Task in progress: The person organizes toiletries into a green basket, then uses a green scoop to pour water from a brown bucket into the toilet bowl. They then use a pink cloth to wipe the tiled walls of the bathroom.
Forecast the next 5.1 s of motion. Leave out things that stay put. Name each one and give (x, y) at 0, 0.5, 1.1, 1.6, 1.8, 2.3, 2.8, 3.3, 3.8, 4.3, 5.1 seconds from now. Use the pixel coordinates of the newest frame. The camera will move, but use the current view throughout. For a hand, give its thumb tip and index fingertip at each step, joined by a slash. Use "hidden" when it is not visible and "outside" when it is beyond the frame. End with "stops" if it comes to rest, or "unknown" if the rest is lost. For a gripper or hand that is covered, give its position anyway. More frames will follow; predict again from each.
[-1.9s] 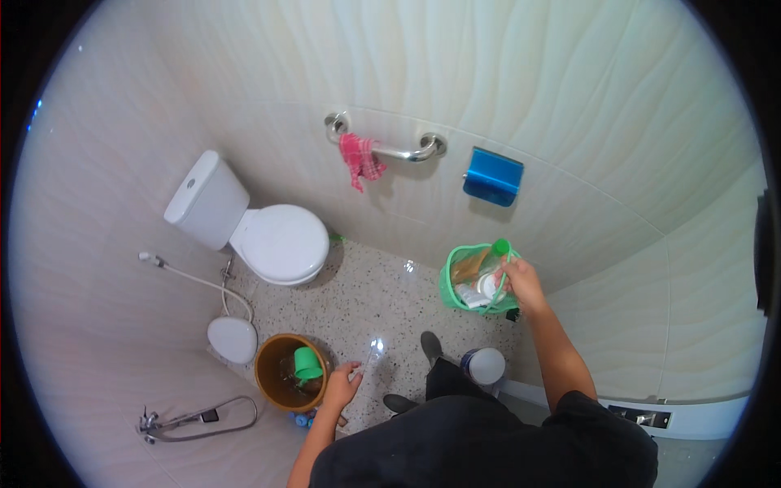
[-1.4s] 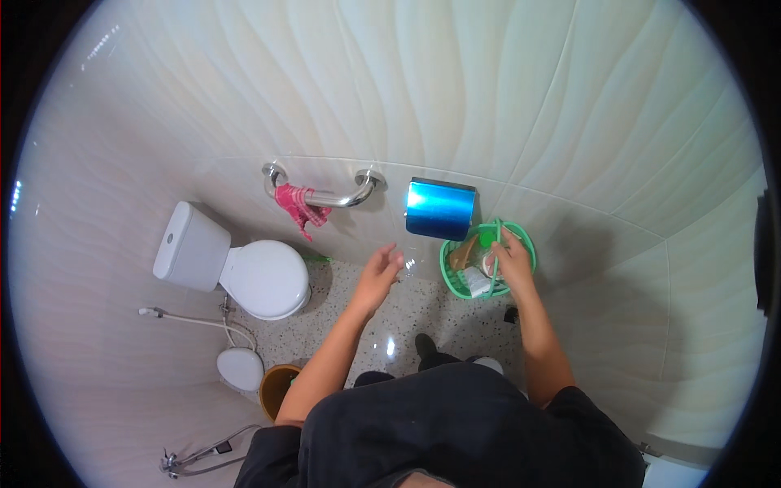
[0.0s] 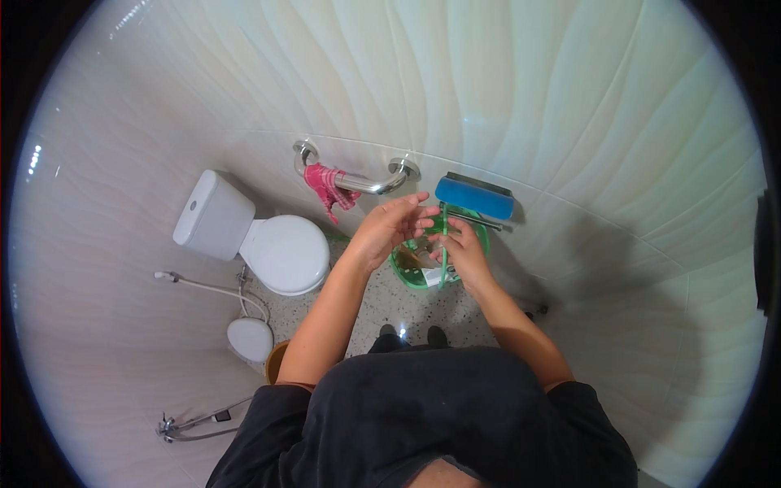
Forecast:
green plastic toiletry basket: (434, 250) (424, 235) (427, 229) stops
green water scoop: (313, 364) (313, 364) (313, 364) (313, 364) (313, 364) (313, 364) (305, 368) (278, 354) (280, 257) (270, 256) (270, 256)
clear plastic bottle: hidden hidden (307, 412) (307, 412) (307, 412) (305, 414) (303, 415) (277, 412) (268, 363) (266, 323) (274, 320)
blue bottle cap: hidden hidden hidden (298, 411) (298, 411) (300, 414) (302, 418) (274, 421) (265, 370) (266, 319) (264, 292)
left hand: (414, 199)/(426, 196) (367, 263)/(374, 258) (356, 372)/(354, 371) (345, 425)/(343, 425) (321, 424)/(316, 422) (318, 410)/(317, 410) (300, 418)/(296, 417) (276, 418)/(268, 418) (268, 368)/(258, 365) (269, 320)/(258, 315) (269, 319)/(276, 306)
right hand: (442, 235)/(445, 219) (443, 237)/(445, 225) (368, 336)/(371, 325) (303, 369)/(314, 371) (307, 366)/(317, 370) (307, 361)/(314, 362) (305, 364)/(309, 366) (278, 333)/(280, 339) (277, 274)/(277, 269) (267, 323)/(251, 312) (256, 296)/(257, 294)

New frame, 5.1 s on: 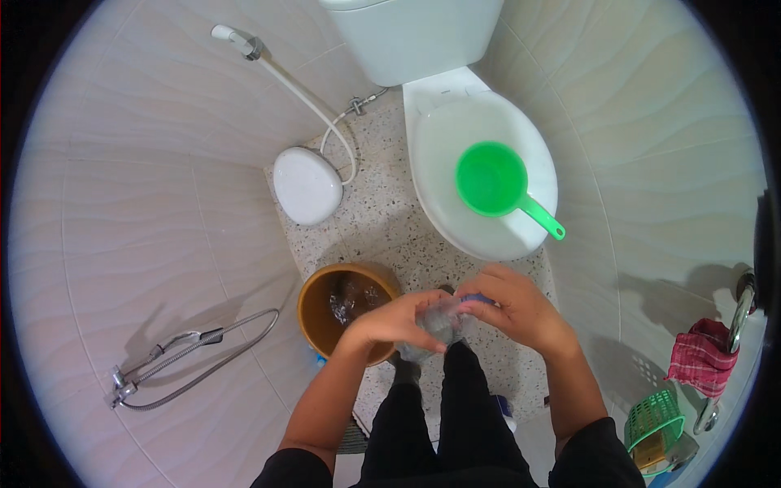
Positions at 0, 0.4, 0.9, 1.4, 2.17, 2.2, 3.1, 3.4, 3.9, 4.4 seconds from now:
clear plastic bottle: (433, 327) (449, 251) (448, 204) (454, 202) (449, 204) (449, 204) (449, 205) (440, 232) (369, 330) (319, 392)
blue bottle cap: (478, 300) (545, 254) (512, 287) (512, 288) (509, 286) (510, 286) (512, 284) (511, 252) (381, 318) (329, 368)
left hand: (442, 349)/(459, 310) (461, 273)/(448, 242) (463, 231)/(435, 198) (459, 227)/(433, 191) (456, 229)/(434, 194) (456, 229)/(434, 194) (453, 228)/(431, 191) (446, 256)/(433, 215) (380, 352)/(387, 312) (342, 399)/(338, 367)
right hand: (467, 311)/(466, 297) (540, 262)/(538, 246) (507, 291)/(503, 277) (506, 293)/(502, 279) (502, 292)/(499, 278) (502, 292)/(499, 277) (505, 290)/(502, 275) (505, 262)/(505, 240) (401, 326)/(384, 309) (332, 358)/(345, 354)

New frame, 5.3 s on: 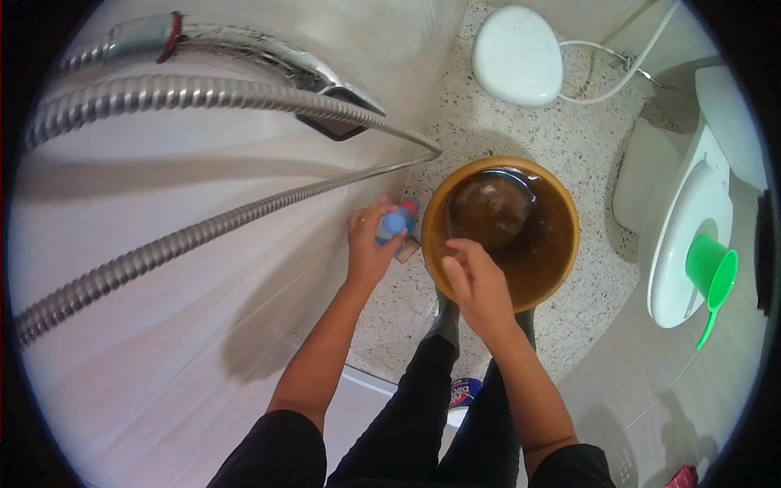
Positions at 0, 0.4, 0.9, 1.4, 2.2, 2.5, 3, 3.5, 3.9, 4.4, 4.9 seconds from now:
clear plastic bottle: (389, 229) (408, 197) (407, 199) (418, 200) stops
blue bottle cap: (395, 222) (408, 191) (408, 194) (415, 194) (415, 194) hidden hidden hidden hidden hidden hidden
white bidet sprayer: hidden hidden hidden hidden hidden (737, 243) (709, 326) (701, 317) (698, 318) (696, 333) (697, 324)
left hand: (402, 233)/(392, 210) (409, 196)/(404, 185) (403, 205)/(400, 193) (393, 280)/(387, 267) (457, 298)/(452, 288) (498, 276)/(497, 267) (578, 267)/(577, 258) (587, 270)/(586, 261) (587, 272)/(586, 263) (589, 276)/(588, 267) (578, 279)/(577, 270)
right hand: (447, 262)/(455, 245) (518, 284)/(515, 280) (547, 290)/(543, 285) unknown

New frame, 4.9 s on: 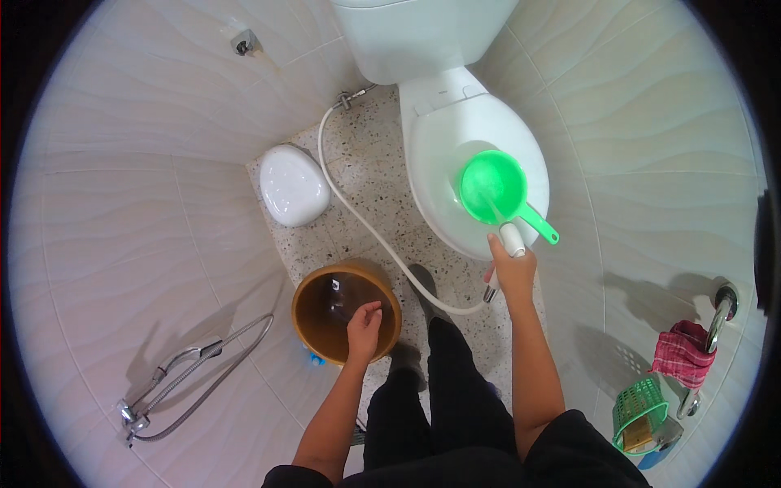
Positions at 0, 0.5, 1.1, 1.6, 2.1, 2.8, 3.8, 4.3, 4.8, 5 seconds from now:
white bidet sprayer: (511, 242) (515, 244) (515, 246) (513, 244) (507, 242) (509, 239) (198, 8) (219, 19) (224, 34) (224, 34)
left hand: (379, 312)/(379, 305) (382, 310)/(382, 304) (383, 306)/(383, 299) (381, 300)/(381, 294) (375, 294)/(375, 288) (374, 289)/(375, 283) (348, 335)/(345, 328) (357, 362)/(353, 356) (349, 349)/(346, 342) (346, 346)/(344, 337)
right hand: (492, 235)/(497, 250) (498, 237)/(502, 254) (499, 239)/(502, 255) (495, 237)/(498, 253) (489, 235)/(494, 251) (491, 231)/(495, 245) (179, 24)/(203, 18) (203, 35)/(218, 26) (320, 88)/(325, 53) (516, 165)/(538, 144)

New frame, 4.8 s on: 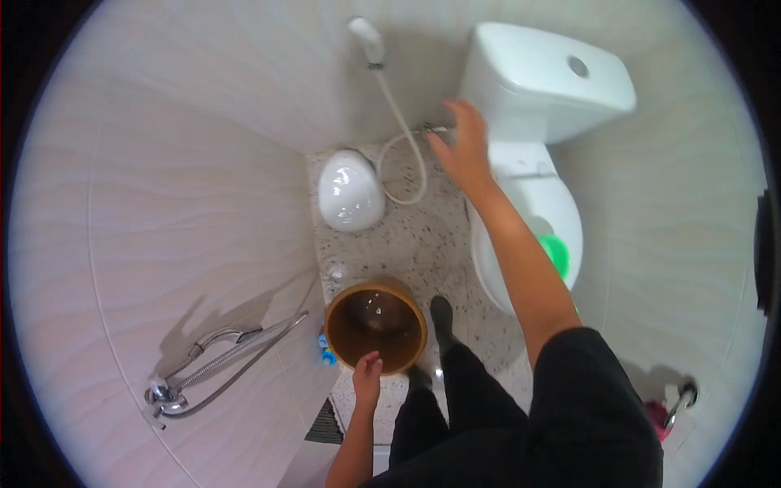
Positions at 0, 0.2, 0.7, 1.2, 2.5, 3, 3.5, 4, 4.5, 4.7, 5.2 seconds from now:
green water scoop: (553, 256) (553, 256) (515, 279) (463, 380) (588, 437) (560, 449) (558, 444) (531, 459) (424, 478) (374, 485) (305, 477)
pink checked cloth: (657, 418) (657, 418) (657, 418) (657, 418) (664, 425) (571, 440) (558, 407) (548, 471) (411, 472) (361, 472) hidden
left hand: (380, 362)/(377, 355) (380, 358)/(378, 350) (435, 370)/(435, 356) (451, 432)/(458, 421) (554, 471)/(542, 469) (535, 479)/(520, 482) (530, 476)/(518, 478) (516, 484)/(504, 485) outside outside outside
right hand: (443, 136)/(459, 106) (567, 252)/(588, 240) (508, 321)/(509, 329) (460, 457)/(464, 442) (671, 429)/(682, 420) (567, 447)/(564, 439) (536, 424)/(539, 411) (554, 480)/(542, 464) (399, 484)/(402, 476) (354, 481)/(363, 475) unknown

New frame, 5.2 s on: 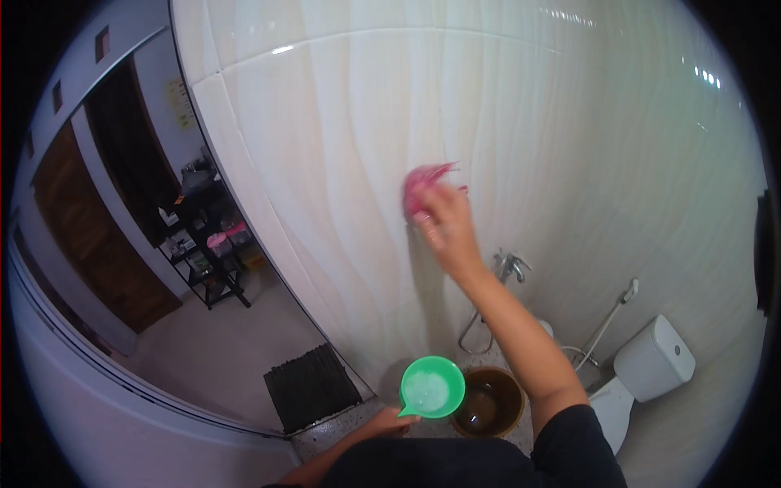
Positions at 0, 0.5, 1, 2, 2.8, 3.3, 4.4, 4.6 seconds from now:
green water scoop: (432, 387) (409, 379) (412, 388) (411, 398) (412, 397) (405, 401) (414, 389) (408, 393)
pink checked cloth: (427, 190) (432, 110) (379, 63) (473, 62) (359, 262) (331, 184) (485, 98) (433, 122)
left hand: (422, 418)/(408, 426) (413, 413)/(406, 421) (425, 419)/(419, 418) (426, 427)/(424, 431) (430, 432)/(424, 431) (422, 429)/(422, 435) (423, 421)/(421, 425) (418, 424)/(416, 426)
right hand: (427, 218)/(425, 197) (415, 126)/(417, 100) (373, 82)/(355, 65) (451, 63)/(463, 34) (372, 286)/(347, 293) (344, 210)/(313, 199) (461, 116)/(476, 89) (430, 148)/(429, 116)

